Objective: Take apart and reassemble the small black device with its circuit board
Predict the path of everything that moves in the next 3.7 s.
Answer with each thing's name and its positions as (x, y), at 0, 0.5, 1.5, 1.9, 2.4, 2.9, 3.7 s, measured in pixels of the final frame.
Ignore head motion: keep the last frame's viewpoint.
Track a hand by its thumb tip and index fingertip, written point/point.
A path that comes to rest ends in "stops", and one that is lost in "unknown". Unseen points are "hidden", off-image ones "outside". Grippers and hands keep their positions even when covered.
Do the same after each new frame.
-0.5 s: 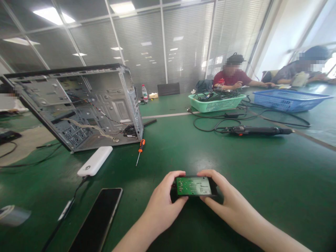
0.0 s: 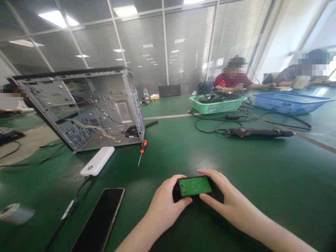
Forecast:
black plastic device case: (193, 189) (178, 192) (185, 189) (184, 189) (185, 188) (190, 189) (183, 190)
green circuit board with display: (195, 185) (190, 185) (200, 176) (208, 184) (206, 177) (192, 172) (192, 173)
right hand: (203, 193)/(198, 173) (185, 190)/(179, 181) (197, 159)/(189, 162) (194, 167)/(186, 169) (200, 162)/(190, 164) (188, 163)/(190, 163) (192, 160)/(190, 164)

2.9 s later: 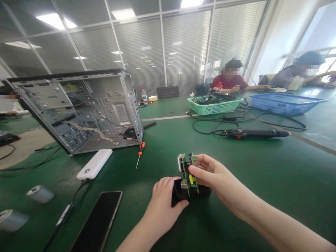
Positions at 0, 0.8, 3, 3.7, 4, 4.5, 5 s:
black plastic device case: (188, 191) (181, 193) (191, 182) (191, 189) (191, 190) (189, 187) (191, 184)
left hand: (183, 202)/(182, 181) (183, 203)/(184, 183) (184, 195)/(181, 177) (171, 170)/(171, 192) (169, 171)/(166, 198) (172, 170)/(173, 189) (174, 172)/(178, 173)

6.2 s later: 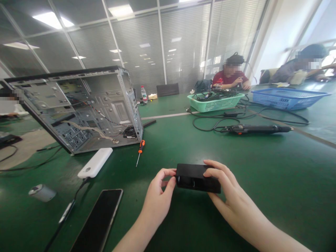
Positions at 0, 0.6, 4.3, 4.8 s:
left hand: (177, 177)/(178, 179) (174, 175)/(176, 176) (180, 190)/(185, 182) (180, 190)/(186, 181)
right hand: (216, 188)/(205, 178) (208, 189)/(204, 177) unknown

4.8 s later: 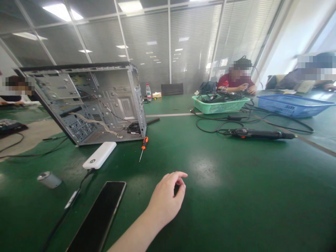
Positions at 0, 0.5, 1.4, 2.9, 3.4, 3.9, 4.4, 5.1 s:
black plastic device case: hidden (239, 186) (194, 178) (197, 180) (193, 185) (193, 185) (197, 181) (194, 182)
green circuit board with display: hidden (239, 181) (194, 177) hidden hidden hidden hidden (194, 180)
left hand: (182, 186)/(188, 178) (180, 182)/(184, 172) (183, 183)/(184, 166) (184, 172)/(184, 178) (173, 166)/(175, 191) (171, 166)/(175, 190) (178, 177)/(183, 170) (183, 188)/(185, 172)

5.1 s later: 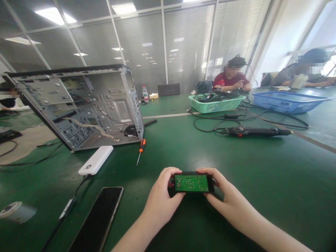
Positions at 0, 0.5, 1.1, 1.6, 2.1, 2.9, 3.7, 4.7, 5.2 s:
black plastic device case: (192, 184) (193, 184) (191, 184) (187, 187) (175, 188) (184, 186) (178, 189) (192, 184) (192, 185)
green circuit board with display: (192, 183) (194, 182) (191, 181) (189, 183) (185, 180) (209, 176) (185, 175) hidden hidden
right hand: (207, 191)/(199, 172) (205, 189)/(200, 173) (203, 189)/(198, 171) (190, 188)/(183, 174) (182, 180)/(179, 178) (195, 166)/(185, 166) (187, 162)/(182, 167) unknown

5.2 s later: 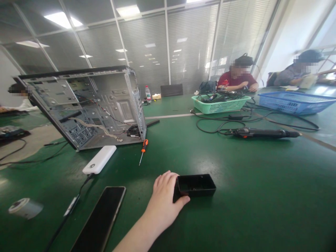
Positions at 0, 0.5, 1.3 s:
black plastic device case: (194, 186) (196, 190) (191, 198)
left hand: (186, 198)/(182, 180) (183, 198)/(187, 180) (172, 171)/(173, 191)

